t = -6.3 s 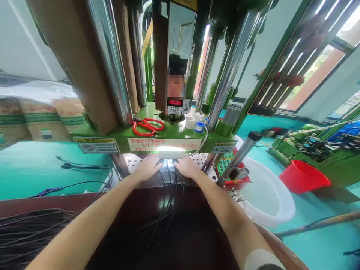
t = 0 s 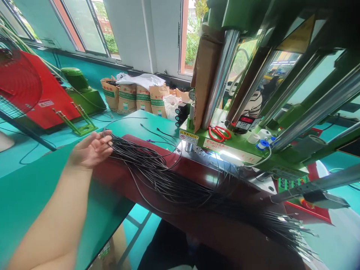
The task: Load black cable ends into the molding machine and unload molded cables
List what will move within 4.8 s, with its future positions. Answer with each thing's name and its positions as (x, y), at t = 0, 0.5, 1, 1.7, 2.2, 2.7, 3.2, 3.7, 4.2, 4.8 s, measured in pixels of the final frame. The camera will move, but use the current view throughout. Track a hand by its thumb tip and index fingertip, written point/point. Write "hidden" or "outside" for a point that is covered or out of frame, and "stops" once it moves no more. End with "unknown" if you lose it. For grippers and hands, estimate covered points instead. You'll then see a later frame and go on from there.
bunch of black cables (second): hidden hidden hidden hidden hidden (307, 234) outside outside outside outside
left hand: (101, 132)/(114, 135) (111, 140)/(104, 145) (156, 166)/(157, 163) (244, 218)/(248, 210) (264, 225)/(257, 210) (266, 231)/(264, 216) (291, 259)/(274, 252) (269, 267)/(257, 260) (276, 250)/(270, 255) (272, 224)/(266, 222)

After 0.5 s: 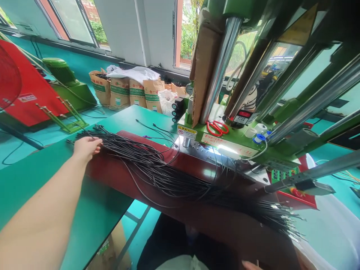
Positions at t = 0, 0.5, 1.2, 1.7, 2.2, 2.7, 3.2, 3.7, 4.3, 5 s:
bunch of black cables (second): hidden hidden hidden hidden (297, 219) outside outside outside outside outside
left hand: (105, 136)/(98, 141) (155, 161)/(155, 158) (240, 207)/(244, 201) (258, 213)/(252, 200) (260, 218)/(259, 205) (283, 241)/(268, 236) (264, 250)/(253, 244) (270, 234)/(264, 239) (266, 212)/(261, 210) outside

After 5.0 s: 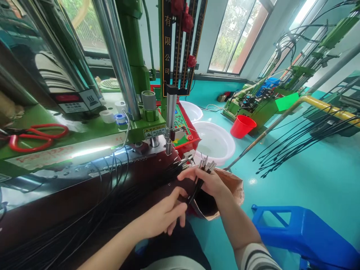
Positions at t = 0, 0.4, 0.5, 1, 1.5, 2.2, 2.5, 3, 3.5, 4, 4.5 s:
bunch of black cables (second): (194, 192) (163, 219) (166, 219) (132, 209) (137, 206) (153, 206) (144, 205) (151, 205) (151, 209) (152, 211) (145, 213)
metal connector holder bar (second): hidden hidden hidden (134, 159) (148, 169) (160, 167) (163, 164) (159, 168) (157, 169) stops
left hand: (185, 203)/(187, 204) (172, 207)/(177, 217) (172, 207)/(177, 217) (139, 192)/(146, 196) (144, 189)/(147, 193) (169, 186)/(163, 193) (153, 181)/(156, 187) (160, 182)/(158, 188) (165, 186)/(158, 193) (164, 187)/(157, 193) (141, 183)/(145, 188)
right hand: (196, 168)/(184, 174) (156, 192)/(141, 189) (150, 196)/(135, 196) (146, 160)/(141, 157) (165, 178)/(159, 178) (169, 180)/(165, 173) (172, 177)/(168, 170) (169, 180)/(165, 173) (170, 181)/(164, 174) (166, 186)/(162, 176) (168, 182)/(163, 174)

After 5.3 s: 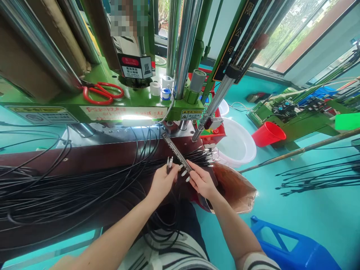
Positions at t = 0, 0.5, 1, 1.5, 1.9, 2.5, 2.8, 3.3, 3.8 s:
bunch of black cables (second): (170, 191) (169, 193) (171, 194) (168, 194) (168, 194) (166, 194) (167, 193) (166, 195) (173, 172)
metal connector holder bar (second): (179, 156) (181, 156) (178, 157) (177, 157) (175, 158) (173, 160) (176, 159) (173, 160) (174, 150)
left hand: (178, 165)/(178, 171) (175, 163)/(172, 173) (178, 164)/(171, 177) (166, 158)/(170, 163) (169, 160)/(165, 167) (166, 159)/(166, 167) (166, 158)/(160, 173) (166, 157)/(159, 171) (161, 175)/(163, 171)
right hand: (190, 172)/(186, 161) (193, 171)/(187, 161) (193, 172)/(186, 162) (192, 173)/(185, 163) (191, 172)/(183, 164) (189, 175)/(182, 165) (193, 172)/(185, 163) (192, 175)/(184, 166) (188, 155)/(184, 153)

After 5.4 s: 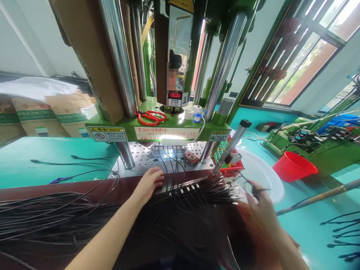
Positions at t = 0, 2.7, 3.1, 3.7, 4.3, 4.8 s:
bunch of black cables (first): (173, 165) (58, 164) (84, 164) stops
bunch of black cables (second): (190, 204) (190, 204) (190, 204) (193, 192) (182, 166) (184, 163)
metal connector holder bar (first): (170, 148) (180, 168) (171, 168) stops
metal connector holder bar (second): (187, 184) (187, 184) (179, 188) (186, 168) hidden hidden
left hand: (163, 170)/(161, 168) (48, 140)/(28, 141) unknown
right hand: (245, 192)/(245, 180) (199, 171)/(197, 168) (202, 181)/(194, 180) (211, 166)/(205, 164) unknown

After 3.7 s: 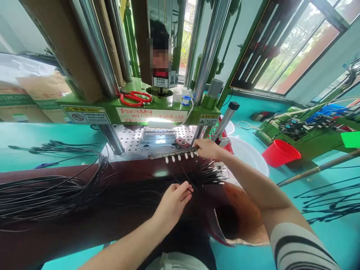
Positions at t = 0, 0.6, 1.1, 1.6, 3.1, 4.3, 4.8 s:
bunch of black cables (second): (181, 174) (172, 151) (174, 148) (173, 150) (170, 153) stops
left hand: (188, 182)/(184, 187) (179, 152)/(181, 151) (171, 140)/(173, 140) (158, 135)/(159, 136) (154, 135)/(154, 134) (153, 135)/(155, 137) (160, 135)/(162, 136)

